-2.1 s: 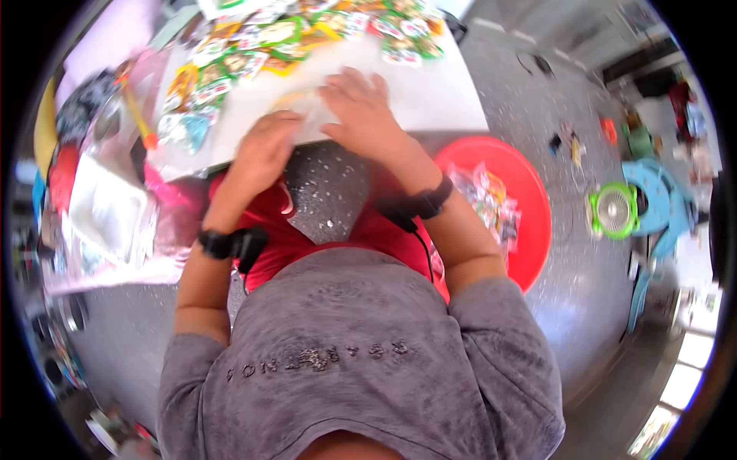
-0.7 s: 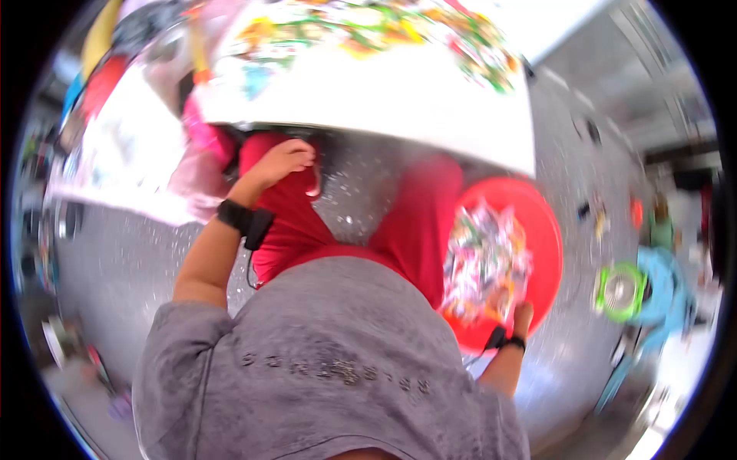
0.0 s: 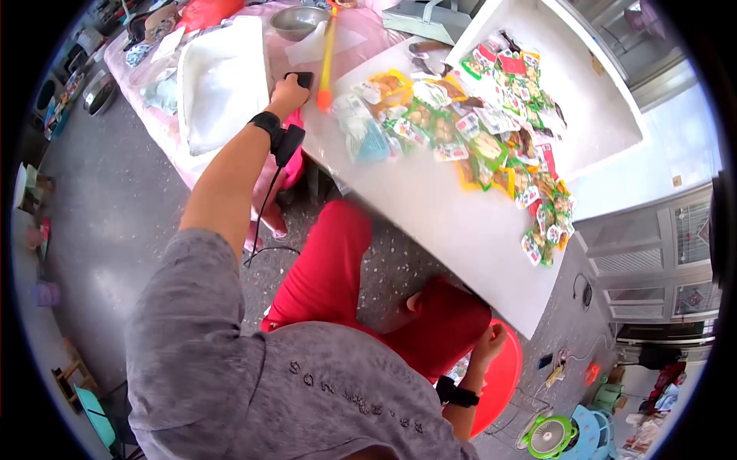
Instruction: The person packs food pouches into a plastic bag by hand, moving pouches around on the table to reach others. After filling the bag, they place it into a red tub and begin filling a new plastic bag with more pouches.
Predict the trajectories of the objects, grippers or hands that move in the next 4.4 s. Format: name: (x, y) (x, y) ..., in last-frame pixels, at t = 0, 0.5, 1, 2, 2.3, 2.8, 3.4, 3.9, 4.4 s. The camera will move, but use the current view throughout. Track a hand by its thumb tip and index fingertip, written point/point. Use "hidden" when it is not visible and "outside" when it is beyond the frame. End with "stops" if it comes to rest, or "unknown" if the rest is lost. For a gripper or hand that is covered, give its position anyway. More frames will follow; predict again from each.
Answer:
clear plastic zip bag: hidden hidden hidden hidden hidden (225, 98) (340, 153) (404, 303) (401, 315)
left hand: (304, 89)/(297, 81) (313, 82)/(299, 70) (311, 80)/(303, 66) (226, 100)/(225, 102) (229, 105)/(225, 105) (222, 106)/(220, 108) (317, 192)/(321, 190) (383, 324)/(389, 325) (389, 321)/(398, 317)
right hand: (490, 328)/(496, 324) (480, 321)/(491, 315) (482, 321)/(492, 315) (481, 319)/(490, 314) (481, 320)/(490, 314) (480, 319)/(487, 315) (477, 315)/(485, 311) (453, 317)/(442, 308) (451, 320)/(449, 316)

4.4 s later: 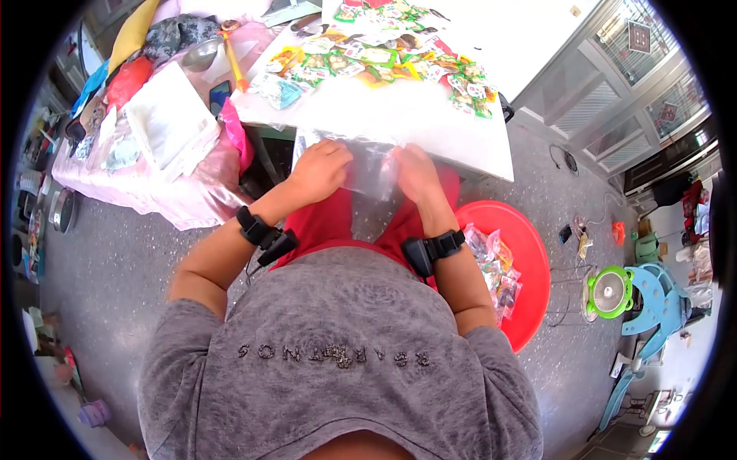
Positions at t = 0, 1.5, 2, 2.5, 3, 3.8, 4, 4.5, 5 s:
clear plastic zip bag: (349, 163) (331, 140) (378, 102) (356, 89) (324, 77) (394, 132) (403, 130) (400, 138) (363, 32)
green food pouch: (310, 68) (310, 68) (310, 68) (310, 68) (318, 72) (407, 92) (421, 106) (412, 104) (476, 108)
left hand: (341, 170)/(345, 161) (349, 149)/(348, 136) (367, 113)/(370, 108) (352, 92)/(350, 91) (305, 73)/(301, 75) (394, 112)/(395, 110) (395, 120)/(399, 117) (386, 115)/(389, 110) (367, 57)/(366, 54)
right hand: (395, 150)/(392, 150) (359, 135)/(353, 137) (390, 110)/(389, 108) (396, 115)/(401, 107) (396, 115)/(399, 109) (424, 100)/(409, 100) (432, 105)/(415, 101) (402, 119)/(396, 107) (474, 113)/(479, 105)

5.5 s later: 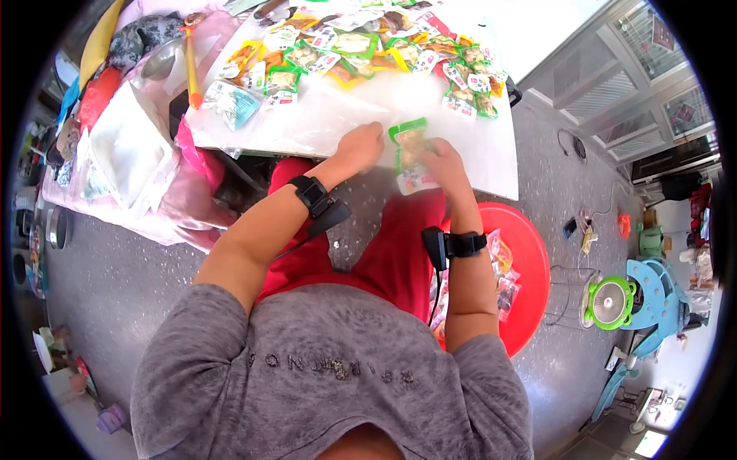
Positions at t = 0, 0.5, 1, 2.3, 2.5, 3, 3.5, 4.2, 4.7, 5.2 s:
clear plastic zip bag: (343, 118) (355, 125) (356, 120) (365, 119) (359, 115) (364, 119) stops
green food pouch: (413, 154) (401, 148) (398, 142) (363, 111) stops
green food pouch: (282, 85) (282, 85) (282, 85) (282, 85) (282, 85) (280, 80) (370, 127) (445, 165) (427, 165) (402, 138)
left hand: (379, 137)/(375, 137) (389, 141)/(385, 141) (392, 143)/(389, 139) (399, 150)/(406, 139) (392, 148)/(396, 136) (286, 90)/(287, 85) (357, 106)/(365, 103) (389, 162)/(383, 156) (392, 153)/(387, 154) (400, 149)/(395, 147)
right hand: (424, 153)/(421, 150) (409, 132)/(409, 134) (416, 141)/(414, 133) (403, 134)/(396, 126) (402, 139)/(400, 131) (435, 142)/(438, 137) (418, 141)/(414, 132) (462, 181)/(459, 178) (445, 177)/(441, 175) (418, 149)/(415, 147)

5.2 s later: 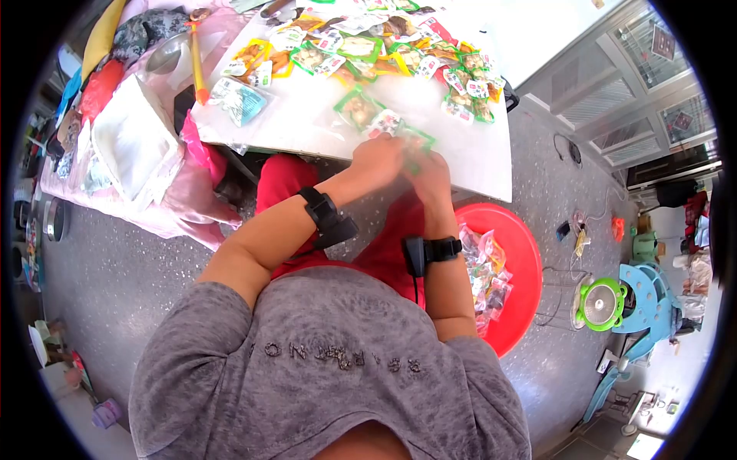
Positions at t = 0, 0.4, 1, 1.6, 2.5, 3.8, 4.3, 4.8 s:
green food pouch: (403, 140) (357, 126) (349, 115) (347, 115) (347, 125) (342, 124) stops
green food pouch: (476, 89) (476, 89) (476, 89) (464, 102) (435, 173) (367, 130) (369, 118) (366, 115)
left hand: (401, 151)/(396, 149) (392, 155)/(388, 152) (385, 161)/(385, 153) (384, 165)/(385, 150) (379, 161)/(375, 160) (388, 168)/(389, 161) (386, 168)/(387, 163) (375, 177)/(381, 159)
right hand: (418, 151)/(415, 149) (396, 138)/(387, 133) (446, 136)/(445, 136) (462, 119)/(464, 116) (464, 171)/(458, 166) (393, 160)/(390, 159) (393, 129)/(384, 136) (378, 147)/(374, 148)

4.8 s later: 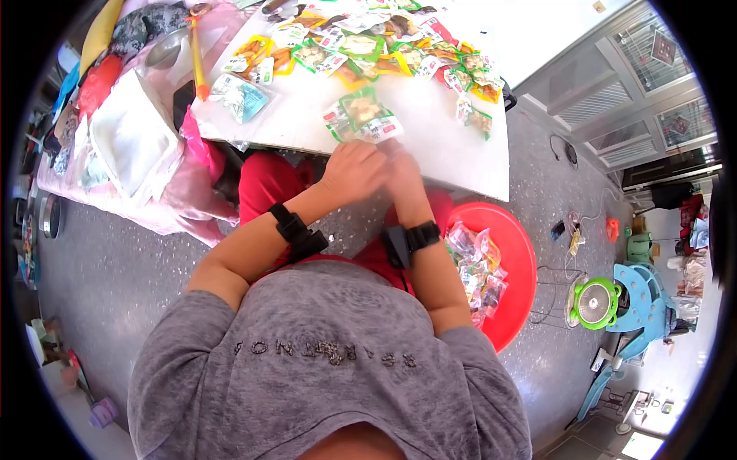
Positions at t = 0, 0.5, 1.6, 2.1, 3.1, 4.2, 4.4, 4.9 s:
clear plastic zip bag: (364, 123) (369, 118) (445, 232) (481, 267) (454, 255) hidden hidden hidden
green food pouch: (370, 115) (378, 113) (465, 240) hidden hidden hidden hidden hidden
clear plastic zip bag: hidden hidden hidden hidden hidden hidden (133, 143) (193, 93)
left hand: (377, 176)/(384, 158) (367, 150)/(376, 139) (385, 187)/(389, 186) (321, 211)/(319, 209) (320, 207)/(318, 206) (142, 154)/(143, 157) (130, 154)/(131, 155) (208, 130)/(209, 123)
right hand: (379, 147)/(375, 147) (439, 164)/(436, 159) (466, 228)/(466, 224) (492, 272)/(492, 273) (455, 259)/(455, 256) (399, 204)/(403, 195) (399, 204)/(403, 196) (403, 190)/(406, 184)

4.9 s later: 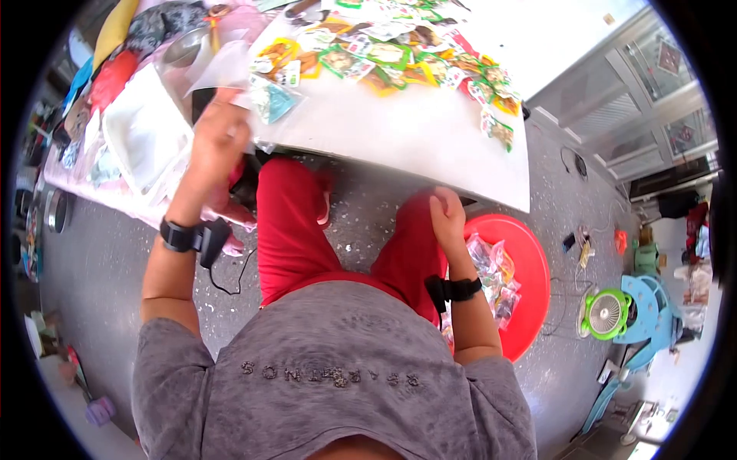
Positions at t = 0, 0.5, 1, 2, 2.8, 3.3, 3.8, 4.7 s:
clear plastic zip bag: (228, 83) (348, 141) (345, 130) (347, 140) (343, 120) (352, 120) (351, 120) (369, 129)
green food pouch: (496, 130) (496, 130) (496, 130) (496, 130) (496, 130) (495, 122) (494, 132) (438, 139)
left hand: (241, 124)/(244, 116) (328, 158)/(329, 155) (358, 132)/(352, 127) (389, 149)/(388, 154) (378, 140)/(375, 137) (383, 142)/(382, 141) (382, 141)/(380, 139) (409, 143)/(405, 140)
right hand: (434, 198)/(437, 192) (418, 153)/(403, 154) (392, 153)/(392, 149) (400, 143)/(395, 141) (397, 141)/(396, 135) (481, 121)/(502, 119) (488, 129)/(491, 126) (453, 140)/(453, 132)

